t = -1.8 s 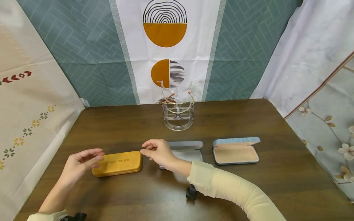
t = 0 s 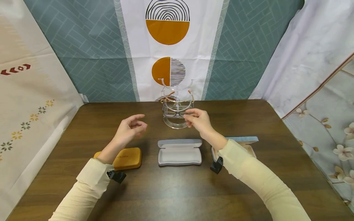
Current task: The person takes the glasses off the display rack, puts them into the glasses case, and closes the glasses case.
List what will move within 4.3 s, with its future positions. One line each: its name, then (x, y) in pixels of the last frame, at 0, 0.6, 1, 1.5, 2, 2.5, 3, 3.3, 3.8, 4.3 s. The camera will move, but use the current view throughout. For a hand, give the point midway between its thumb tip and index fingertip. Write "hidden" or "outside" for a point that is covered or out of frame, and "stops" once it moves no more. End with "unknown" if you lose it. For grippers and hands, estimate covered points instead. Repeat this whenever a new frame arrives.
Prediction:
left hand: (144, 121) (148, 106) (150, 100) (154, 99) (157, 100) (160, 100) (159, 101) (160, 100) (159, 101) (158, 103)
right hand: (183, 114) (189, 106) (191, 102) (194, 100) (193, 99) (192, 99) (191, 100) stops

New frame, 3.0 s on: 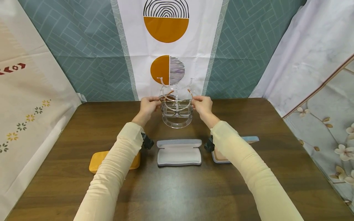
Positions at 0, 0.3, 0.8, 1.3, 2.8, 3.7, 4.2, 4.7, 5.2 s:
gold wire-frame glasses: (176, 98) (176, 98) (177, 99) (176, 102) (176, 112) (177, 120) (178, 125) (179, 129) (179, 133)
left hand: (158, 100) (159, 100) (157, 101) (157, 103) (156, 111) (155, 120) (156, 124) (157, 127) (157, 131)
right hand: (191, 99) (191, 99) (191, 99) (192, 102) (194, 110) (195, 118) (197, 122) (199, 125) (199, 129)

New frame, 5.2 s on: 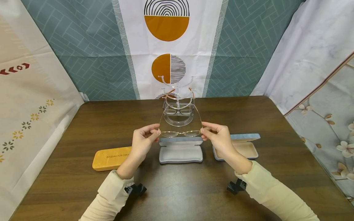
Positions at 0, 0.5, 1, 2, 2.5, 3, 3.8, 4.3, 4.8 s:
left hand: (159, 129) (159, 133) (160, 134) stops

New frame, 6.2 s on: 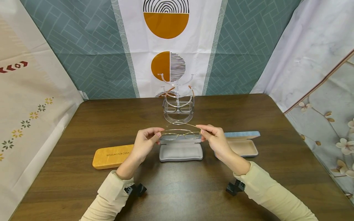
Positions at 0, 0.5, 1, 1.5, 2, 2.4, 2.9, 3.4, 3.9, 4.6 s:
gold wire-frame glasses: (181, 134) (181, 134) (181, 135) (183, 136) (183, 136) (183, 138) (183, 140) (182, 146) (181, 149) (181, 151)
left hand: (160, 133) (161, 133) (162, 134) (164, 136) (164, 138) (162, 138) (163, 140) (163, 145) (161, 150) (160, 151)
right hand: (197, 129) (197, 130) (198, 131) (200, 131) (200, 133) (201, 136) (201, 138) (199, 145) (199, 147) (197, 149)

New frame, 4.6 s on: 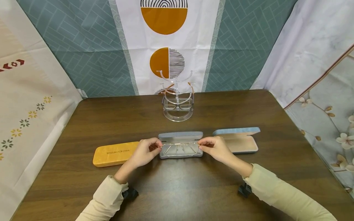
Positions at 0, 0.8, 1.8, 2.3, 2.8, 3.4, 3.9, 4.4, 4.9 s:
left hand: (159, 149) (162, 147) (163, 146) (162, 146) (159, 146) (156, 138) (160, 132) (165, 131) (168, 134)
right hand: (197, 146) (197, 145) (195, 145) (195, 146) (199, 144) (200, 138) (195, 135) (192, 133) (190, 134)

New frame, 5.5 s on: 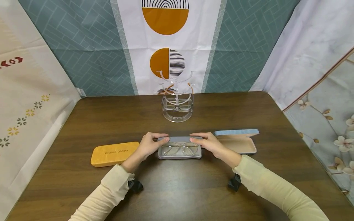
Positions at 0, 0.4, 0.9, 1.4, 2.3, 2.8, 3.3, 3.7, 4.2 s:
left hand: (167, 138) (167, 141) (166, 143) (166, 144) (166, 146) (165, 147) (164, 150) (162, 146) (160, 137)
right hand: (189, 138) (189, 140) (189, 143) (189, 144) (189, 145) (189, 145) (189, 147) (191, 144) (193, 138)

